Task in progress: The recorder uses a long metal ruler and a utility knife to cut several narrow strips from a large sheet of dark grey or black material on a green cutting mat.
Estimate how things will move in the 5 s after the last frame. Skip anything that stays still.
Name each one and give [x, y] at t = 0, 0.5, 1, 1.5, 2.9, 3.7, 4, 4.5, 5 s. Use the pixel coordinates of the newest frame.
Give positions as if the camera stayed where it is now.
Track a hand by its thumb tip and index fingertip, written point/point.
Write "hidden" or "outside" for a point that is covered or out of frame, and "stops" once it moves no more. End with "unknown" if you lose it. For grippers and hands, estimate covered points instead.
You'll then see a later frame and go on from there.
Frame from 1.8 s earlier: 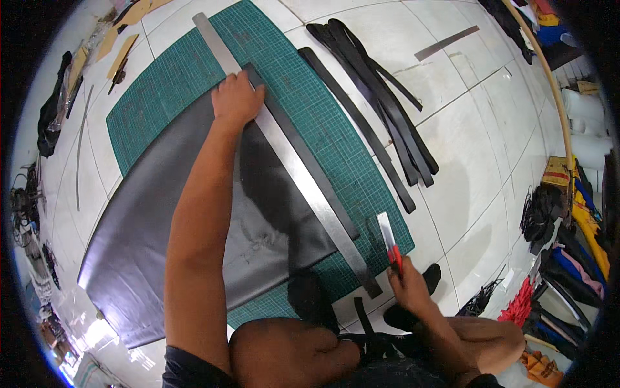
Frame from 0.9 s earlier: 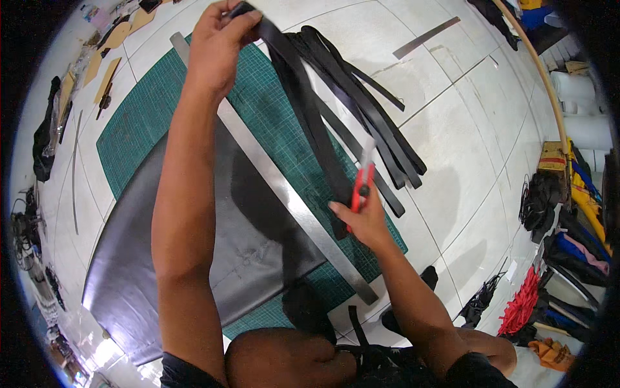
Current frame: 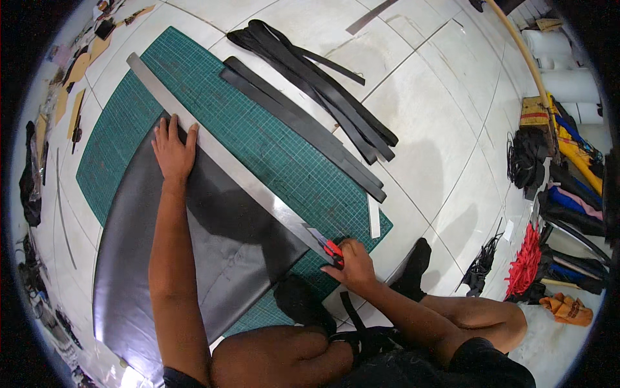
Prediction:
long metal ruler: [237, 173] [222, 162] [221, 167] [222, 164] [223, 166] [210, 152] [211, 153] [211, 156] [242, 178]
red utility knife: [330, 249] [338, 254] [334, 252] [333, 250] [302, 144] [201, 83] [200, 84] [196, 88] [270, 156]
small white rectangular template: [374, 216] [374, 216] [374, 216] [374, 216] [272, 180] [188, 120] [187, 119] [186, 121] [250, 189]
right hand: [326, 267]/[340, 247] [328, 270]/[338, 251] [325, 268]/[335, 250] [323, 267]/[336, 250] [285, 169]/[298, 155] [190, 113]/[205, 100] [189, 114]/[205, 100] [188, 116]/[205, 103] [259, 186]/[275, 170]

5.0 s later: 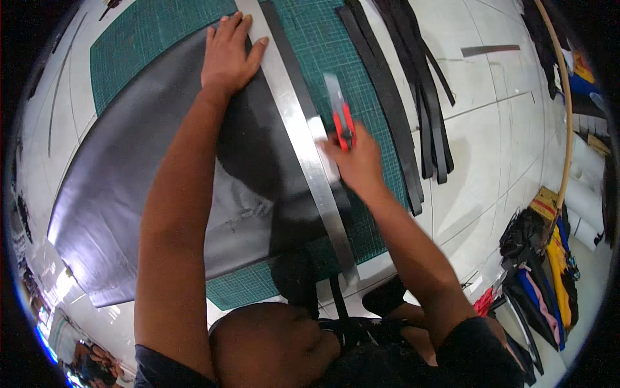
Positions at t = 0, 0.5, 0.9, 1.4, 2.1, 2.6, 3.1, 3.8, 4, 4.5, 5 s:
long metal ruler: [295, 124] [293, 140] [291, 135] [288, 129] [294, 122] [288, 110] [290, 115] [304, 139] [295, 130] [293, 115] [290, 125]
red utility knife: [342, 118] [365, 209] [364, 205] [364, 203] [351, 119] [270, 21] [279, 43] [361, 248] [372, 229] [274, 14] [268, 33]
small white rectangular template: [324, 148] [347, 227] [347, 228] [347, 227] [374, 233] stops
left hand: [260, 40]/[245, 14] [259, 78]/[243, 13] unknown
right hand: [316, 143]/[337, 135] [344, 221]/[357, 217] [342, 221]/[355, 214] [344, 220]/[357, 214] [345, 141]/[355, 133] [268, 45]/[285, 35] [280, 70]/[294, 58] [367, 272]/[374, 261] [375, 253]/[383, 237] [267, 41]/[291, 27] [279, 63]/[290, 50]

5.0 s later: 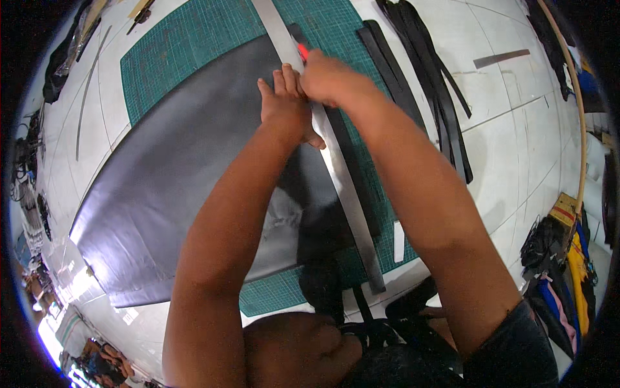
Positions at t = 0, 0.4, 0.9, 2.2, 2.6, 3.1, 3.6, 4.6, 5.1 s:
long metal ruler: [325, 138] [338, 155] [333, 142] [335, 152] [338, 145] [335, 139] [336, 142] [331, 134] [329, 138]
red utility knife: [303, 51] [376, 221] [390, 163] [380, 237] [369, 106] [300, 31] [340, 108] [304, 30] [301, 35]
right hand: [315, 80]/[323, 67] [377, 247]/[385, 232] [390, 190]/[401, 177] [380, 261]/[389, 247] [368, 131]/[379, 122] [300, 62]/[312, 52] [347, 137]/[354, 119] [303, 57]/[320, 47] [308, 69]/[316, 69]

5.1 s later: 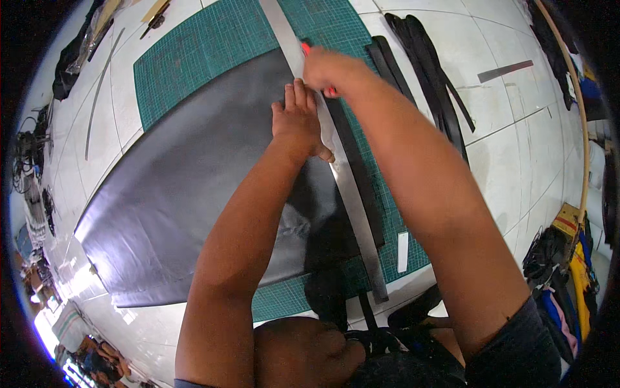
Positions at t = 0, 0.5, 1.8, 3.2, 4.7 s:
long metal ruler: [332, 150] [335, 160] [325, 146] [308, 148] [324, 122]
red utility knife: [307, 49] [382, 252] [437, 160] [397, 186] [375, 244]
black leather strip: [350, 145] [350, 145] [404, 140] stops
left hand: [327, 162]/[308, 86] [324, 154]/[303, 78] [318, 159]/[298, 81] [271, 214]/[260, 182] [332, 128]/[312, 83]
right hand: [314, 83]/[321, 83] [383, 272]/[391, 259] [419, 175]/[433, 167] [406, 208]/[408, 186] [360, 259]/[378, 247]

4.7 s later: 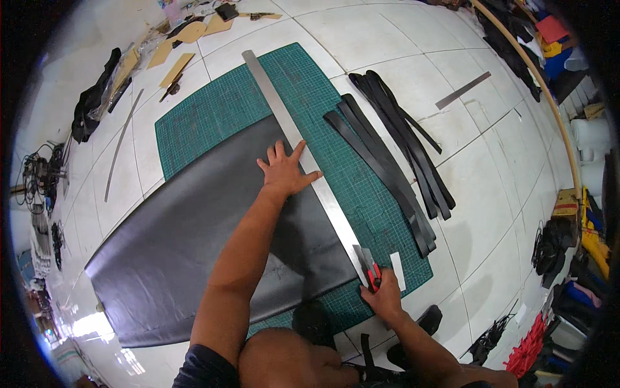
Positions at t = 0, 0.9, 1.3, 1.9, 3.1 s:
long metal ruler: [314, 175] [315, 190] [310, 183] [310, 178] [312, 192]
red utility knife: [373, 274] [395, 263] [405, 235] [307, 102] [332, 162]
small white rectangular template: [398, 271] [392, 259] [388, 254] [296, 130] [320, 183]
left hand: [320, 177]/[300, 143] [316, 180]/[293, 147] [303, 162]/[283, 140] [298, 161]/[285, 142] [295, 158]/[281, 138]
right hand: [361, 290]/[376, 276] [378, 275]/[393, 269] [384, 247]/[401, 240] [292, 123]/[308, 114] [316, 179]/[334, 171]

